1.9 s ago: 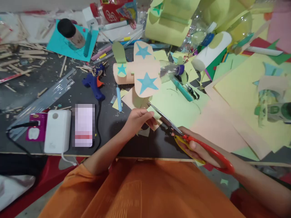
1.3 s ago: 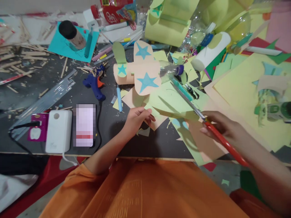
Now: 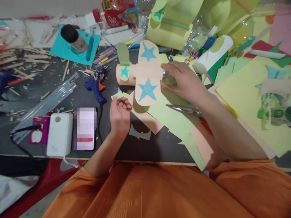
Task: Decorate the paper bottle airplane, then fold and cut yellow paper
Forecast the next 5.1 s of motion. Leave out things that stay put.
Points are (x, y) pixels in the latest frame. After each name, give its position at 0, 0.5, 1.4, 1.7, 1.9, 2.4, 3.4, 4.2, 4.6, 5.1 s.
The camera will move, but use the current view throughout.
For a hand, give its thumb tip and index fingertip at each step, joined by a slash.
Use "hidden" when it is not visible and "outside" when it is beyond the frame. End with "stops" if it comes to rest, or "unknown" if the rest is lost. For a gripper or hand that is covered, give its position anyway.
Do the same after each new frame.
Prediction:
paper bottle airplane with blue stars: (148, 73) (160, 82) (160, 84) (159, 83) stops
dark blue hot glue gun: (94, 86) (94, 86) (94, 86) (95, 84) (89, 78) (103, 82) (138, 92) (125, 92) (127, 92) (105, 95)
small pale yellow paper strip: (123, 96) (136, 100) (179, 87) (175, 91) stops
left hand: (112, 91)/(121, 101) (132, 94)/(139, 107) (114, 97)/(116, 105) (105, 90)/(92, 97) (95, 84)/(85, 87) unknown
right hand: (161, 83)/(158, 69) (181, 91)/(171, 79) (181, 88)/(180, 92) (178, 94)/(176, 96) (177, 94)/(176, 97) (175, 94)/(175, 96) (176, 94)/(176, 96) (176, 94)/(175, 96) (176, 94)/(174, 96) (177, 94)/(177, 97)

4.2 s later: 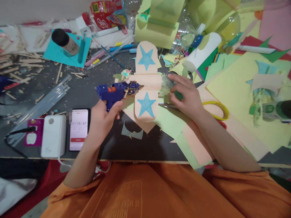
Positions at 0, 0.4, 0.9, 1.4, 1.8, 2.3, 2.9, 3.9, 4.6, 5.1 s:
dark blue hot glue gun: (114, 93) (116, 93) (93, 96) (87, 90) stops
small pale yellow paper strip: (165, 90) (165, 90) (165, 90) (165, 91) (166, 91) (168, 88) (147, 85) (147, 89) (146, 88) (144, 89)
left hand: (120, 102)/(117, 107) (122, 103)/(117, 104) (102, 100)/(101, 106) (83, 97)/(81, 96) (124, 96)/(124, 87) (127, 101)/(130, 89) (130, 103)/(131, 89) (138, 113)/(144, 91) (141, 111)/(145, 91) (141, 110)/(144, 90)
right hand: (167, 94)/(166, 95) (166, 93)/(165, 95) (168, 93)/(168, 96) (167, 93)/(168, 96) (166, 93)/(169, 97) (170, 88)/(174, 93) (152, 83)/(157, 89) (148, 86)/(154, 91) (150, 86)/(154, 90) (146, 87)/(152, 81)

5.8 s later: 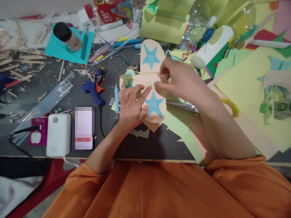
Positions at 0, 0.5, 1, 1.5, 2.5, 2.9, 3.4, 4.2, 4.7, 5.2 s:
left hand: (148, 107)/(151, 88) (148, 107)/(151, 87) (148, 107)/(150, 88) (148, 107)/(149, 89) (148, 107)/(149, 90) (149, 106)/(149, 89) (149, 106)/(149, 89) (149, 106)/(150, 90) (149, 106)/(150, 89) (158, 108)/(151, 86)
right hand: (158, 84)/(162, 77) (155, 84)/(161, 76) (164, 82)/(167, 73) (157, 83)/(163, 75) (158, 84)/(166, 75) (152, 84)/(163, 75) (156, 77)/(166, 75) (155, 82)/(165, 74) (162, 80)/(167, 76) (160, 86)/(162, 78)

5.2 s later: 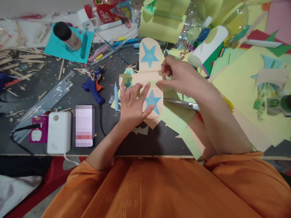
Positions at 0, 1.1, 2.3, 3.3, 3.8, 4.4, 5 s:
light blue marker: (116, 97) (116, 96) hidden (175, 82) stops
left hand: (156, 105)/(149, 85) (118, 105)/(113, 112) (119, 83)/(110, 76) (137, 94)/(138, 83) stops
right hand: (158, 84)/(160, 76) (167, 85)/(163, 73) unknown

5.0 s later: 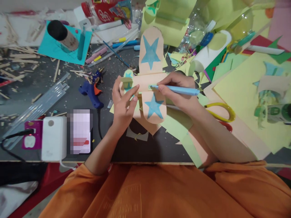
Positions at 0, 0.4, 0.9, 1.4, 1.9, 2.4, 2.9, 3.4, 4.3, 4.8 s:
light blue marker: (176, 90) (174, 90) (176, 90) (179, 89) (180, 89) (179, 89) (179, 88) (179, 88) (192, 81) (191, 84)
right hand: (155, 87)/(158, 92) (153, 89)/(155, 93) (154, 87)/(156, 92) (156, 86)/(159, 91) (156, 86)/(160, 91) (154, 88)/(160, 94) (156, 85)/(161, 92) (156, 85)/(161, 92) (170, 77)/(172, 81) (168, 78)/(168, 83)

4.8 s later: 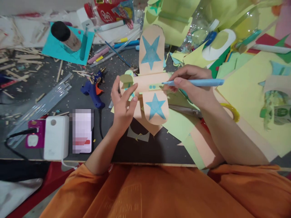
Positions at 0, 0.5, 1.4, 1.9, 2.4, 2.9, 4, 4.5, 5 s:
light blue marker: (194, 83) (184, 85) (190, 87) (187, 90) (187, 90) (185, 91) (187, 89) (187, 89) (192, 85)
right hand: (170, 77)/(170, 82) (166, 93)/(170, 75) (163, 87)/(164, 92) (162, 88)/(165, 93) (162, 88)/(165, 92) (161, 90)/(164, 96) (165, 87)/(168, 93) (163, 86)/(167, 94) (167, 82)/(172, 90)

